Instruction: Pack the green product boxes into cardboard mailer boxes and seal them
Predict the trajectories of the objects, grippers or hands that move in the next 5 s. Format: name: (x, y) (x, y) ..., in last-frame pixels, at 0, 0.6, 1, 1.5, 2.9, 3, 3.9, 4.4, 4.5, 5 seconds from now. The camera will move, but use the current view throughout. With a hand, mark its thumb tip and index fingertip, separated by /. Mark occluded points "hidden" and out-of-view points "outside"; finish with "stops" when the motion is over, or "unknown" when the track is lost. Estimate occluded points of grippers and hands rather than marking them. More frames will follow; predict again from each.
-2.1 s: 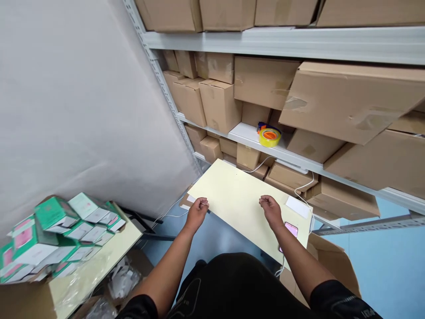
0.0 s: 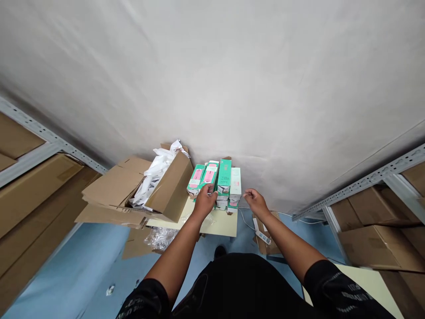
green product box: (224, 175) (225, 171) (226, 169) (226, 162) (341, 259) (369, 289) outside outside outside outside
left hand: (216, 192)/(214, 186) (223, 183)/(222, 179) (221, 178)/(220, 171) (222, 170)/(220, 165) (338, 267)/(326, 252) (371, 303)/(353, 279) outside outside outside outside
right hand: (244, 195)/(244, 193) (225, 180)/(226, 182) (228, 175)/(226, 176) (227, 172)/(229, 170) (348, 276)/(346, 272) (382, 314)/(376, 306) outside outside outside outside

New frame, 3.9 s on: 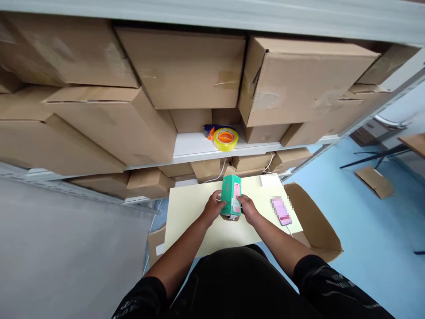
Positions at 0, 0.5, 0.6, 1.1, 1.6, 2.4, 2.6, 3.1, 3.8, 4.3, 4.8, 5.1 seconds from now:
green product box: (231, 197) (240, 191) (241, 191) (242, 200) (245, 194) (242, 201) (239, 201) (239, 201) (237, 184) stops
white cylindrical bottle: hidden hidden hidden hidden (243, 196) (240, 201) (239, 200) (243, 193) (248, 182) (246, 181) (244, 181) (244, 185)
left hand: (227, 203)/(223, 193) (238, 204)/(233, 198) (240, 205)/(234, 198) (240, 211)/(234, 202) (236, 200)/(239, 191) (241, 212)/(239, 193) (240, 212)/(238, 193) (243, 209)/(237, 193) (243, 204)/(233, 185) (248, 193)/(241, 182) (245, 189)/(238, 181) (242, 190)/(237, 184)
right hand: (236, 196)/(236, 197) (241, 201)/(241, 196) (242, 203)/(242, 198) (244, 211)/(245, 205) (247, 205)/(249, 199) (241, 206)/(244, 198) (240, 206)/(242, 197) (243, 197)/(243, 188) (250, 165)/(251, 164) (254, 162)/(246, 165) (252, 179)/(247, 177) (252, 182)/(247, 182)

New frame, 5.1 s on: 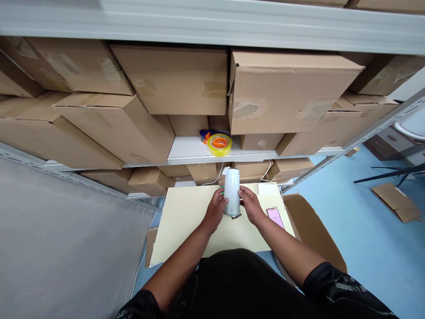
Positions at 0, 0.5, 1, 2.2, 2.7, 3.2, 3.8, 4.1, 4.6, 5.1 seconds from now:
left hand: (228, 197)/(226, 190) (228, 199)/(226, 195) (227, 200)/(225, 196) (227, 201)/(226, 198) (227, 200)/(225, 196) (227, 198)/(225, 194) (226, 196)/(226, 194) (226, 194)/(226, 193) (234, 206)/(228, 192) (234, 200)/(228, 189)

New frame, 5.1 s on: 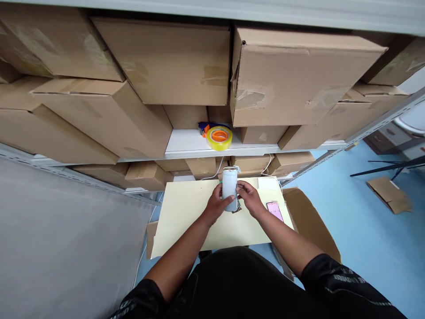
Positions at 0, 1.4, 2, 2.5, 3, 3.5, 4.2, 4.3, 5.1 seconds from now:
green product box: (235, 208) (235, 208) (234, 194) (235, 195) (237, 198) (233, 205) stops
white cylindrical bottle: (230, 189) (248, 194) (266, 197) (267, 197) (258, 192) (240, 193) (236, 200) stops
left hand: (234, 195)/(228, 184) (245, 197)/(242, 191) (233, 186)/(222, 188) (233, 189)/(225, 183) (234, 201)/(223, 182) (236, 210)/(231, 192) (232, 207)/(234, 195) (230, 207)/(233, 197) (227, 205)/(228, 186)
right hand: (236, 188)/(235, 184) (249, 195)/(247, 190) (267, 196)/(268, 191) (267, 197)/(268, 192) (259, 190)/(258, 184) (240, 198)/(245, 184) (238, 208)/(238, 200) (238, 208)/(237, 198) (235, 208)/(238, 194)

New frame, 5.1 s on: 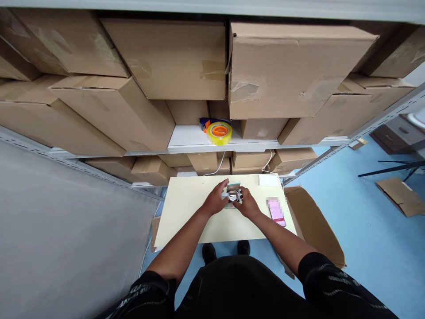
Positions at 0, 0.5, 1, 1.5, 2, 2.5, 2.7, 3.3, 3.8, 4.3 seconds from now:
green product box: (232, 196) (234, 196) (232, 196) (233, 197) (234, 199) (226, 195) (212, 190) (184, 182) (187, 183) (191, 180)
left hand: (226, 199)/(228, 180) (228, 199)/(233, 194) (227, 200)/(233, 198) (227, 202)/(233, 200) (225, 208)/(221, 193) (221, 207)/(219, 194) (208, 201)/(206, 191) (178, 191)/(176, 182) (177, 192)/(174, 185) (163, 209)/(162, 203)
right hand: (234, 202)/(237, 189) (235, 202)/(237, 187) (237, 199)/(235, 193) (239, 200)/(237, 196) (242, 205)/(239, 195) (233, 208)/(229, 196) (220, 203)/(216, 191) (188, 193)/(186, 182) (190, 193)/(190, 183) (193, 198)/(194, 193)

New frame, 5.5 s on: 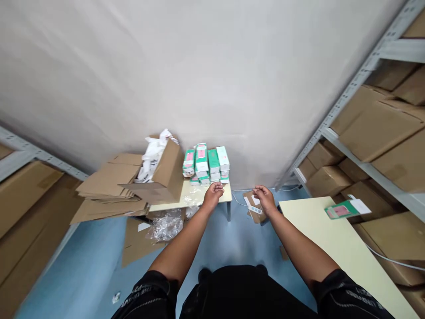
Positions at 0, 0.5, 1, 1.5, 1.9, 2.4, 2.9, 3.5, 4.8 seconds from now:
flat cardboard mailer box: (110, 175) (110, 175) (110, 175) (110, 175) (113, 180) (115, 177) (96, 162) (84, 150) (249, 174)
left hand: (223, 189)/(221, 183) (156, 197)/(155, 191) (112, 192)/(110, 189) (85, 185)/(84, 181) (92, 186)/(91, 183) (90, 181)/(89, 179) (57, 174)/(59, 171) (46, 168)/(50, 164) (218, 172)/(219, 168)
right hand: (254, 189)/(255, 187) (184, 185)/(187, 183) (139, 167)/(142, 166) (109, 163)/(115, 161) (106, 181)/(115, 179) (118, 184)/(130, 179) (107, 171)/(119, 163) (93, 162)/(105, 149) (264, 200)/(273, 194)

